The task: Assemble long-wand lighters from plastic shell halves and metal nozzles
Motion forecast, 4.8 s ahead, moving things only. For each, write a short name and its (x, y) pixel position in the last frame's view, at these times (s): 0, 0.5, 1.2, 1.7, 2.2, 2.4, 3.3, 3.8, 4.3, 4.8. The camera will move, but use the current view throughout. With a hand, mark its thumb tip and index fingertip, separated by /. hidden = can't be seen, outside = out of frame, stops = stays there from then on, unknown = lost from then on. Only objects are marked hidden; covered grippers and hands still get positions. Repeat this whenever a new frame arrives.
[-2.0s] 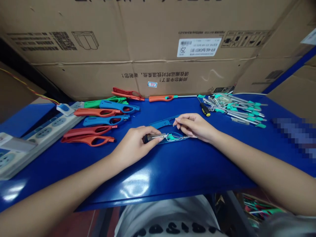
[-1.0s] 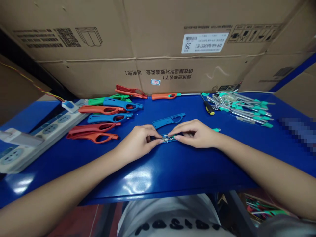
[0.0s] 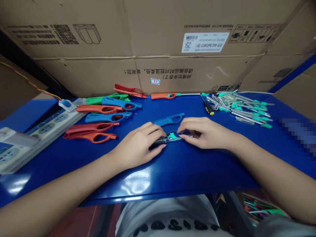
left hand: (165, 145)/(167, 139) (167, 149)/(175, 143) (166, 147)/(175, 141) stops
right hand: (183, 137)/(178, 137) (182, 138)/(179, 140) (182, 137)/(179, 139) (182, 137)/(179, 139) (180, 139)/(179, 139) (180, 137)/(179, 139) (183, 137)/(180, 139) (185, 136)/(183, 139) (183, 127)/(181, 128) (185, 124)/(182, 123)

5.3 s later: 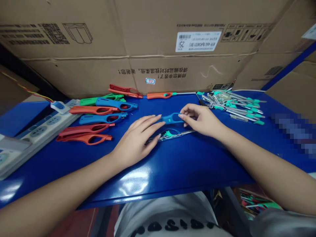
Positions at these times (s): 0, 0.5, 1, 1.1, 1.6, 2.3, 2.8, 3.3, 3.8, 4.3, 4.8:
blue plastic shell half: (168, 120) (166, 131) (165, 135) (165, 135) (165, 135) (166, 132) (166, 130) (165, 123) (160, 128) (162, 132) (155, 124)
blue lighter body with green trigger and metal wand: (168, 135) (167, 136) (166, 137) (166, 138) (166, 138) (167, 134) (167, 131) (166, 124) (163, 128) (166, 130) (159, 122)
left hand: (159, 137)/(167, 125) (159, 140)/(163, 129) (157, 142)/(159, 133) (157, 143)/(158, 133) (157, 142)/(158, 134) (160, 137)/(157, 131) (159, 135)/(157, 130) (155, 129)/(154, 125) (163, 131)/(159, 138) (164, 130)/(162, 140) (155, 124)/(150, 132)
right hand: (178, 118)/(181, 117) (175, 136)/(169, 126) (172, 140)/(167, 131) (172, 140)/(167, 131) (171, 140)/(167, 131) (176, 134)/(176, 131) (177, 130)/(178, 128) (182, 122)/(183, 122) (177, 133)/(169, 123) (177, 132)/(171, 131) (193, 108)/(191, 100)

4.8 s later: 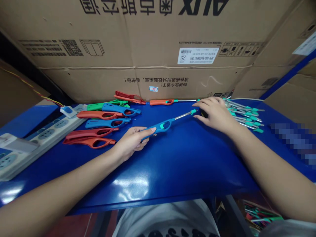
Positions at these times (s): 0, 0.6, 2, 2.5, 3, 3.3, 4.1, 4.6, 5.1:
blue plastic shell half: (157, 129) (160, 135) (162, 138) (163, 136) (165, 131) (168, 135) (172, 137) (167, 141) (175, 141)
blue lighter body with green trigger and metal wand: (161, 128) (164, 135) (166, 137) (167, 135) (170, 131) (172, 134) (176, 137) (170, 142) (180, 141)
black and yellow screwdriver: (203, 112) (203, 112) (203, 112) (203, 112) (203, 112) (203, 112) (182, 110) (150, 120) (182, 107)
left hand: (158, 129)/(152, 137) (163, 136)/(155, 143) (162, 136)/(152, 148) (162, 135)/(159, 141) (158, 139)/(158, 128) (160, 141)/(162, 133) (161, 144)/(166, 136) (162, 147)/(167, 139) (166, 149)/(171, 140)
right hand: (194, 115)/(191, 107) (180, 130)/(178, 128) (182, 133)/(178, 133) (181, 131)/(180, 130) (184, 128)/(185, 128) (187, 131)/(187, 128) (184, 108)/(179, 109) (154, 117)/(151, 120) (187, 91)/(183, 102)

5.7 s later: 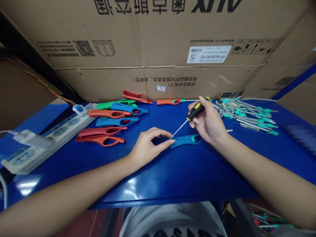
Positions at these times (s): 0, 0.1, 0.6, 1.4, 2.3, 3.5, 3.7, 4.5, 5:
blue lighter body with green trigger and metal wand: (191, 140) (191, 140) (191, 140) (191, 140) (188, 141) (185, 143) stops
black and yellow screwdriver: (196, 111) (195, 111) (195, 113) (198, 118) (192, 112) (189, 120) (190, 119) (191, 126) (189, 123)
left hand: (173, 141)/(173, 138) (173, 140)/(173, 140) (174, 142)/(175, 142) (181, 151)/(180, 152) (176, 149)/(176, 133) (175, 150)/(175, 143) stops
right hand: (202, 92)/(193, 107) (202, 92)/(193, 107) (203, 91)/(193, 107) (193, 115)/(192, 98) (180, 123)/(187, 94) (180, 131)/(185, 106) (181, 131)/(186, 105) (181, 138)/(189, 115) (181, 135)/(187, 111)

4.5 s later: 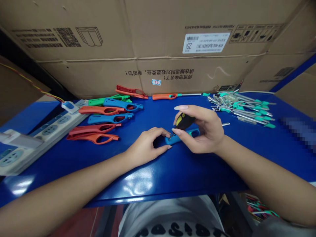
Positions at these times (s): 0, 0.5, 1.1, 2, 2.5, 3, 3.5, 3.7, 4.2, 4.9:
blue lighter body with green trigger and metal wand: (179, 139) (179, 139) (181, 139) (181, 139) (180, 140) (182, 140) (181, 140) (183, 140) (184, 139) (186, 138)
black and yellow screwdriver: (184, 121) (183, 118) (176, 112) (174, 112) (173, 114) (175, 108) (173, 117) (180, 119) (176, 112) (176, 110)
right hand: (175, 134)/(182, 109) (175, 131)/(179, 105) (174, 125)/(170, 94) (173, 124)/(168, 93) (173, 126)/(164, 97) (172, 118)/(169, 91) (175, 126)/(164, 103) (174, 124)/(166, 103) (178, 114)/(167, 96) (176, 115)/(166, 94)

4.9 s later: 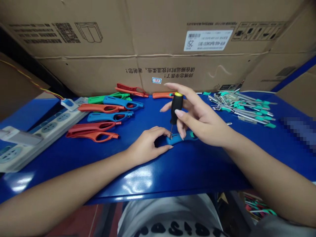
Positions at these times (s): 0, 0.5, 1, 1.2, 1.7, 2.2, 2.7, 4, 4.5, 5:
black and yellow screwdriver: (176, 108) (183, 114) (180, 116) (178, 114) (186, 115) (179, 115) (176, 115) (184, 117) (185, 121) (181, 115)
right hand: (176, 113)/(167, 91) (172, 121)/(168, 102) (182, 110)/(168, 99) (179, 110)/(171, 101) (178, 112)/(173, 102) (182, 110)/(168, 102) (180, 113)/(166, 101) (176, 119)/(172, 106) (178, 123)/(171, 111) (186, 113)/(169, 101)

